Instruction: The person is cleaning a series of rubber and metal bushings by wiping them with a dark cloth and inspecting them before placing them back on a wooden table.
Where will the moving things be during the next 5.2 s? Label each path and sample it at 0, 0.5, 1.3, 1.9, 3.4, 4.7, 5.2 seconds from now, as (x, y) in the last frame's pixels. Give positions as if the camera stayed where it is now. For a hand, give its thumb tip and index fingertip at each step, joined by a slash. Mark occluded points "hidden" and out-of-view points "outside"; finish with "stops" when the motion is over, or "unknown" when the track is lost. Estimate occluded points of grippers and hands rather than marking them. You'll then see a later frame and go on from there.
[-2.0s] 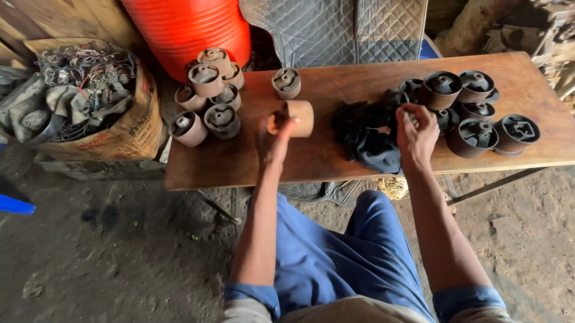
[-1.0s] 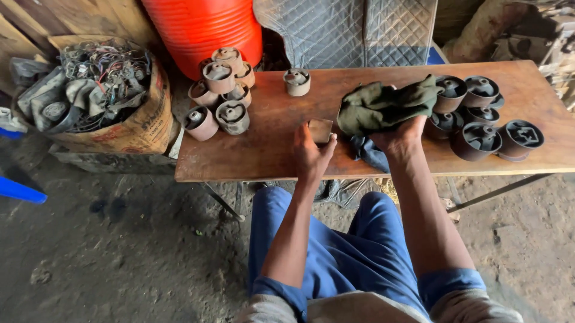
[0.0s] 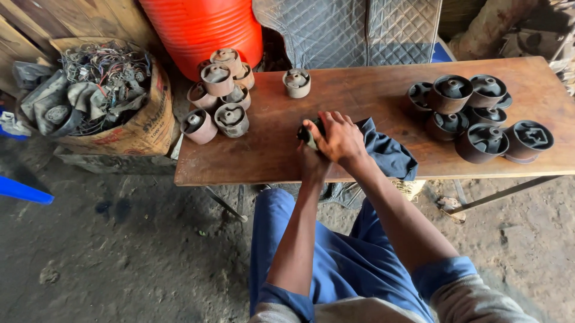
rusty metal and rubber bushing: (315, 141) (324, 139) (329, 134) (319, 144) (331, 134) stops
dark green cloth: (312, 131) (323, 119) (376, 120) (312, 136) (375, 102) (319, 114) (322, 111)
left hand: (325, 132)/(321, 127) (342, 145)/(319, 122) (341, 141)/(323, 122) (317, 126)/(322, 117) (342, 148)/(321, 118) (353, 145)/(323, 133) (350, 145)/(317, 129)
right hand: (307, 124)/(320, 117) (331, 128)/(337, 131) (358, 106)/(357, 101) (305, 123)/(316, 124) (378, 77)/(369, 82) (328, 116)/(333, 118) (328, 115)/(331, 115)

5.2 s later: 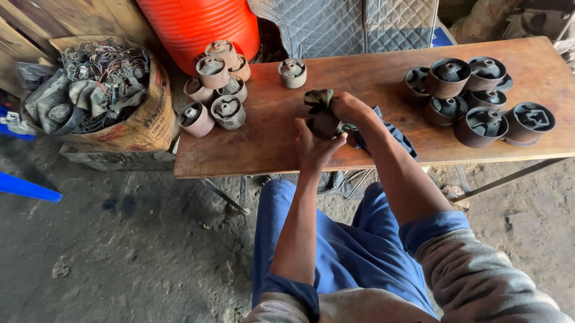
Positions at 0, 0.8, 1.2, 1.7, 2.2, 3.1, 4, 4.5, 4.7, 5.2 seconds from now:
rusty metal and rubber bushing: (324, 126) (325, 129) (313, 132) (315, 128) (324, 120) (320, 126) (323, 119) (326, 122) stops
dark green cloth: (320, 101) (337, 98) (313, 118) (315, 117) (326, 102) (322, 110) (341, 125) (332, 134) (362, 109) (338, 121)
left hand: (347, 134)/(314, 119) (335, 146)/(312, 122) (318, 126)/(312, 129) (338, 128)/(318, 118) (338, 122)/(314, 118) (305, 98)/(302, 96) (318, 97)/(328, 106) (324, 107)/(321, 100) (317, 106)/(309, 95) (322, 98)/(322, 111)
right hand: (326, 106)/(329, 106) (354, 89)/(352, 92) (302, 126)/(312, 103) (304, 118)/(312, 101) (323, 98)/(324, 97) (329, 132)/(331, 112) (338, 144)/(337, 134) (337, 139)/(328, 136) (370, 104)/(367, 94) (337, 123)/(335, 113)

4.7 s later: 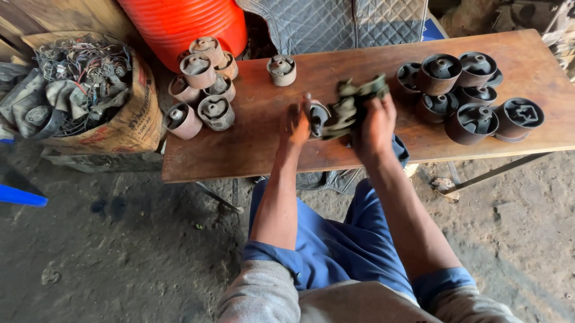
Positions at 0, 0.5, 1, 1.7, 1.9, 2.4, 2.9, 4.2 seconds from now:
dark green cloth: (352, 106) (329, 118) (331, 122) (329, 118) (334, 127) (339, 130) (329, 119) (339, 151)
left hand: (308, 102)/(299, 90) (312, 94)/(312, 107) (321, 91)/(315, 113) (311, 87)/(313, 109) (318, 88)/(312, 105) (327, 88)/(315, 106) (321, 90)/(316, 108) (335, 111)/(327, 107)
right hand: (360, 100)/(357, 90) (328, 119)/(326, 109) (330, 116)/(325, 110) (325, 125)/(336, 121) (324, 129)/(335, 126) (332, 126)/(341, 121) (331, 114)/(326, 101) (335, 138)/(335, 123)

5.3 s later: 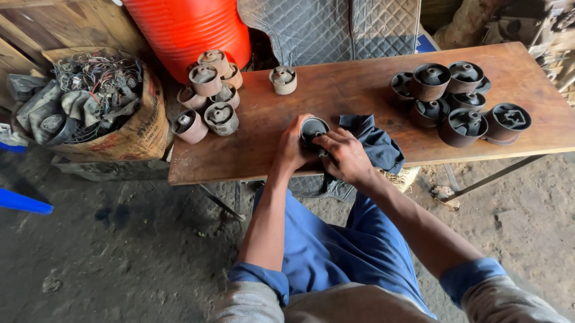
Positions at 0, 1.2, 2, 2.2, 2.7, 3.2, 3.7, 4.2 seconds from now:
dark green cloth: (329, 161) (309, 173) (312, 129) (320, 148) (322, 160) (332, 160) stops
left hand: (324, 152)/(315, 115) (313, 142)/(305, 116) (325, 152)/(309, 119) (324, 147)/(309, 114) (320, 131)/(312, 116) (325, 151)/(313, 116) (326, 150)/(312, 113) (301, 123)/(314, 121)
right hand: (325, 155)/(314, 144) (311, 159)/(299, 150) (309, 135)/(313, 129) (310, 138)/(307, 134) (308, 130)/(315, 128) (314, 141)/(308, 134) (312, 137)/(309, 131) (315, 124)/(325, 124)

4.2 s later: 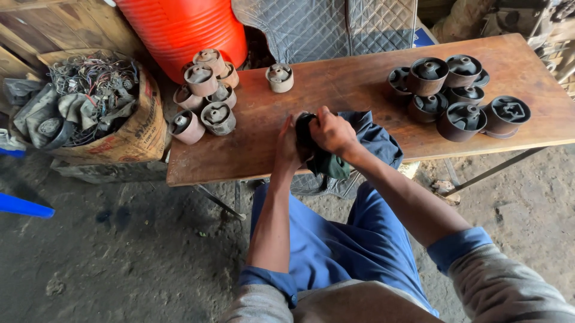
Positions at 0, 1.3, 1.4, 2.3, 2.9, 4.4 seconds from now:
rusty metal and rubber bushing: (305, 129) (308, 124) (312, 126) (305, 138) (312, 133) (319, 135)
dark green cloth: (327, 158) (341, 125) (333, 130) (308, 135) (314, 130) (324, 124)
left hand: (296, 120)/(309, 118) (327, 141)/(301, 109) (324, 144)/(306, 107) (325, 152)/(309, 116) (330, 152)/(319, 110) (324, 150)/(317, 113)
right hand: (310, 121)/(321, 121) (359, 95)/(355, 104) (339, 103)/(339, 113) (315, 142)/(319, 132) (323, 133)/(317, 121) (323, 132)/(335, 121)

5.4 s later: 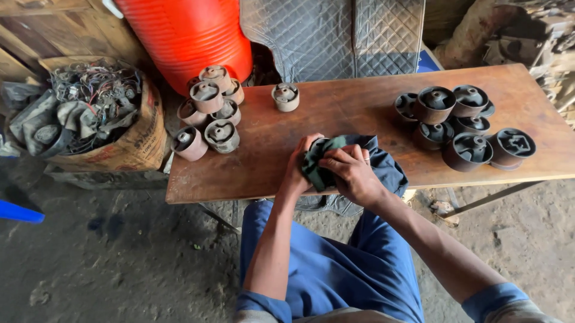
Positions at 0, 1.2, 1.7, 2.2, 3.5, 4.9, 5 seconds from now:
dark green cloth: (322, 161) (318, 147) (319, 169) (339, 159) (347, 159) (352, 146) (352, 146)
left hand: (328, 163)/(322, 134) (324, 173)/(321, 139) (328, 165)/(322, 136) (332, 174)/(323, 135) (327, 178)/(323, 137) (330, 173)/(327, 134) (331, 173)/(327, 133)
right hand: (329, 169)/(320, 164) (323, 144)/(327, 143) (331, 175)/(324, 163) (340, 156)/(341, 159) (332, 179)/(331, 173) (351, 163)/(351, 162) (351, 163)/(350, 161)

